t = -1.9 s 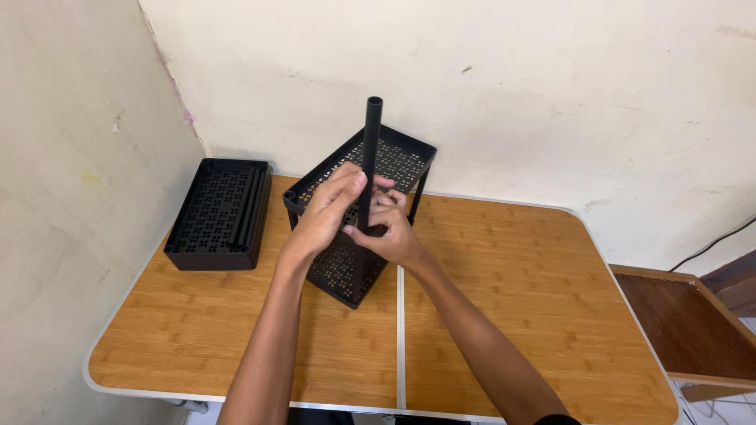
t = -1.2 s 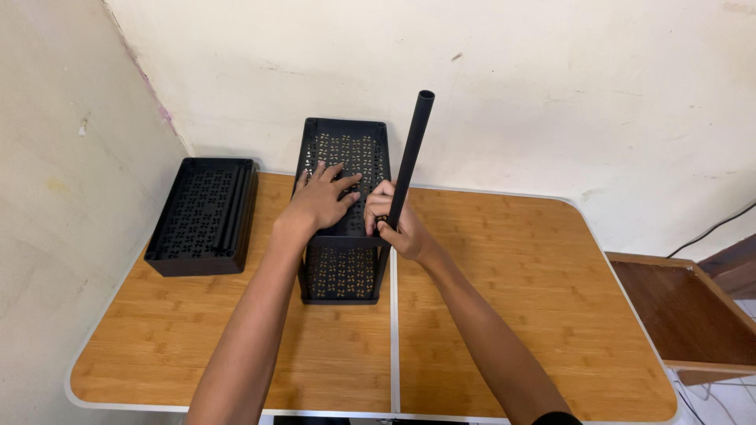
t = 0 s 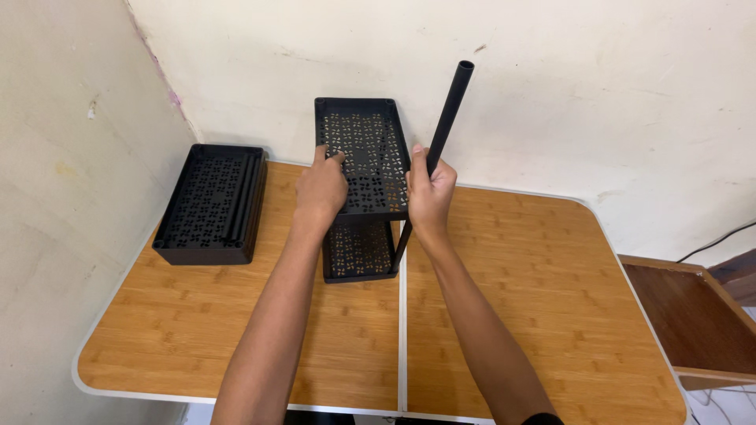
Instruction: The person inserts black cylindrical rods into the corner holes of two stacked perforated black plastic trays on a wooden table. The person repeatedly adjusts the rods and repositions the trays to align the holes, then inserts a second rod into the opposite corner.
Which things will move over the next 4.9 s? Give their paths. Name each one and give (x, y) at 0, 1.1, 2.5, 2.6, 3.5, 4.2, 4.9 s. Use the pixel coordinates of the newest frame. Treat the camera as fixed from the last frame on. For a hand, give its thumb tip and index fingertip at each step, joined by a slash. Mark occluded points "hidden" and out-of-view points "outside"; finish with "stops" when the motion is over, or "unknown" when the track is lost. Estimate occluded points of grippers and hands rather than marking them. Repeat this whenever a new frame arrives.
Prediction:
right hand: (418, 148)/(414, 182) (433, 113)/(423, 133) (422, 124)/(452, 156) (420, 124)/(446, 155) (412, 149)/(431, 181) (406, 154)/(412, 182) (410, 131)/(448, 155)

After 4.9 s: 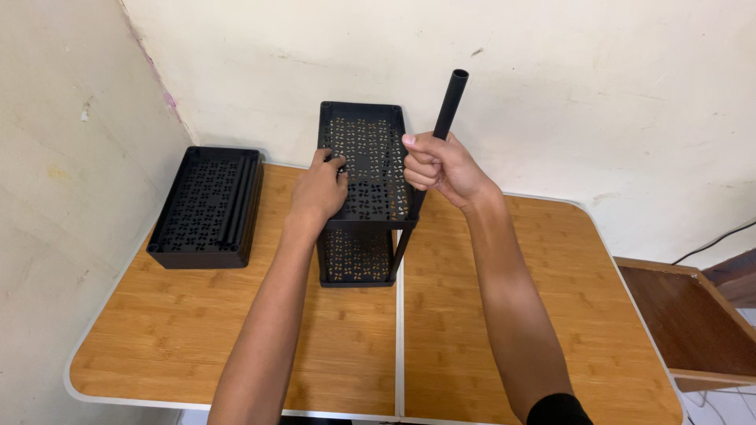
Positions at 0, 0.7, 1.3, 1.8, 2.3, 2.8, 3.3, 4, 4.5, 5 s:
right hand: (408, 134)/(447, 158) (426, 80)/(466, 120) (424, 110)/(422, 121) (412, 118)/(445, 150) (420, 128)/(420, 151) (416, 132)/(440, 162) (412, 157)/(416, 191) (409, 167)/(410, 198) (404, 166)/(419, 198) (456, 79)/(433, 116)

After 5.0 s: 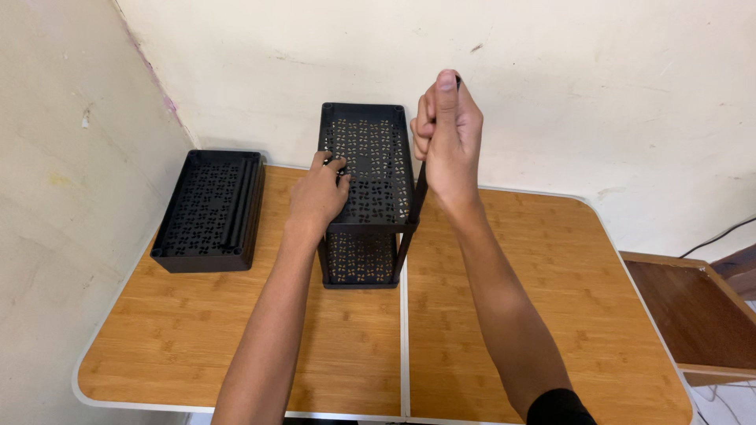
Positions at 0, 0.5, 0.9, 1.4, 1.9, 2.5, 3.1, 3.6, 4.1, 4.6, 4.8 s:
black two-tier perforated tray rack: (366, 194) (364, 192) (364, 193) (360, 192) (364, 209) (385, 223) (372, 195) (373, 190) (371, 188) (363, 189) (358, 188)
black cylindrical rod: (432, 148) (421, 147) (433, 151) (427, 151) (363, 214) (363, 214) (363, 214) (266, 110) (276, 103) (258, 88) (250, 86)
left hand: (346, 178)/(341, 164) (344, 175)/(339, 161) (345, 175)/(340, 162) (322, 187)/(326, 146) (305, 186)/(315, 157) (345, 172)/(349, 161) (253, 131)/(303, 131) (306, 111)/(308, 154) (308, 121)/(298, 159) (277, 100)/(281, 127) (275, 92)/(284, 137)
right hand: (454, 79)/(432, 116) (471, 77)/(440, 109) (427, 127)/(418, 157) (443, 135)/(417, 163) (367, 181)/(368, 177) (404, 258)/(390, 216) (333, 209)/(376, 176) (394, 177)/(403, 158) (400, 178)/(404, 159) (394, 167)/(405, 152) (393, 161)/(397, 148)

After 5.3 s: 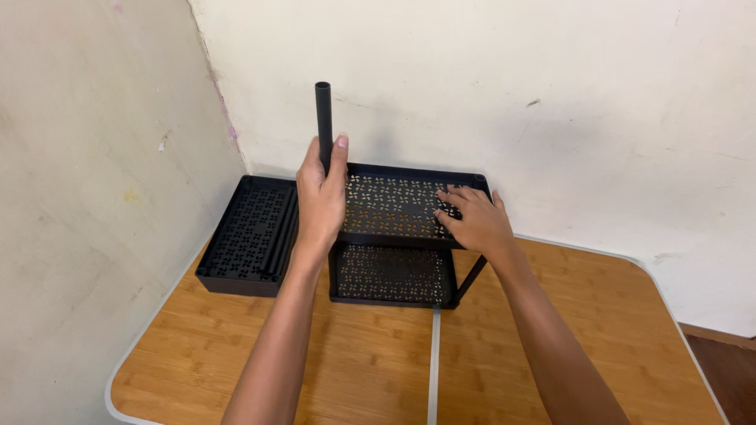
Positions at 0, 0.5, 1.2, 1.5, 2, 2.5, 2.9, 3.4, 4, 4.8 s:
black cylindrical rod: (327, 159) (316, 161) (307, 154) (314, 152) (322, 152) (323, 150) (322, 152) (327, 152) stops
left hand: (342, 139)/(346, 166) (331, 81)/(347, 124) (315, 68)/(333, 114) (324, 89)/(343, 131) (314, 98)/(339, 132) (315, 134)/(330, 175) (324, 149)/(345, 176) (320, 153)/(333, 190) (320, 155)/(335, 193) (324, 75)/(340, 113)

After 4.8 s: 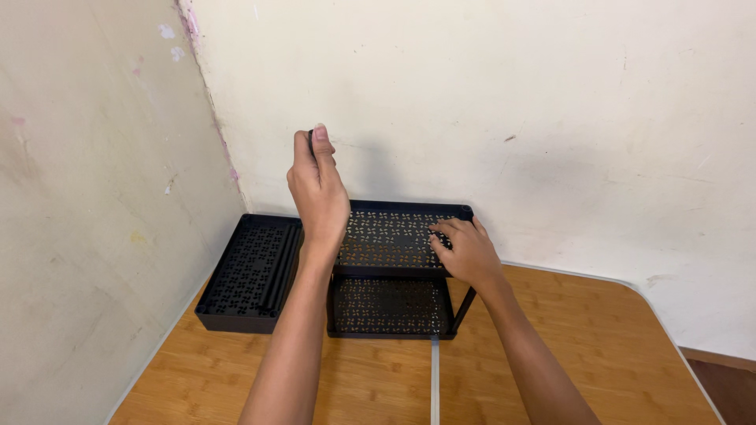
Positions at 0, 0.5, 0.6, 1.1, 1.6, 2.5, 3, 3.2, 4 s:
black cylindrical rod: (321, 198) (319, 200) (320, 200) (321, 193) (322, 195) (298, 203) stops
black cylindrical rod: hidden hidden hidden hidden hidden (260, 277) (260, 277) (266, 263) (255, 248)
left hand: (317, 128)/(332, 158) (311, 149)/(329, 169) (317, 165)/(334, 190) (309, 169)/(324, 204) (320, 188)/(334, 220) (247, 255)/(254, 248) (241, 297)/(239, 283) (263, 291)/(252, 280) (258, 277)/(253, 271)
right hand: (434, 236)/(433, 227) (434, 238)/(433, 229) (435, 237)/(434, 229) (434, 236)/(434, 229) (436, 236)/(435, 230) (303, 321)/(284, 311) (293, 307)/(276, 274) (293, 305)/(276, 267) (277, 294)/(257, 288)

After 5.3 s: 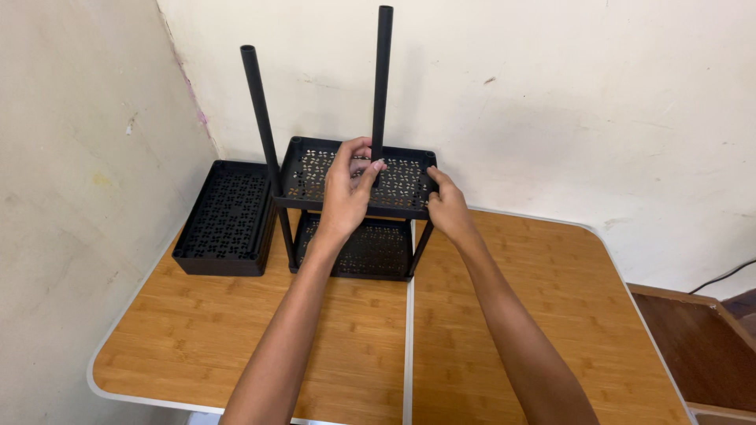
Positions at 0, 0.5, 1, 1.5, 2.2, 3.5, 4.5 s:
black cylindrical rod: (380, 90) (426, 118) (444, 132) (449, 142) stops
left hand: (379, 163)/(374, 140) (418, 174)/(414, 156) (433, 188)/(431, 170) (419, 183)/(424, 176) (367, 177)/(356, 169) stops
right hand: (436, 195)/(431, 167) (428, 187)/(417, 177) (432, 204)/(428, 193) (428, 208)/(425, 194) (429, 201)/(430, 186) (442, 127)/(433, 137) (454, 146)/(434, 153)

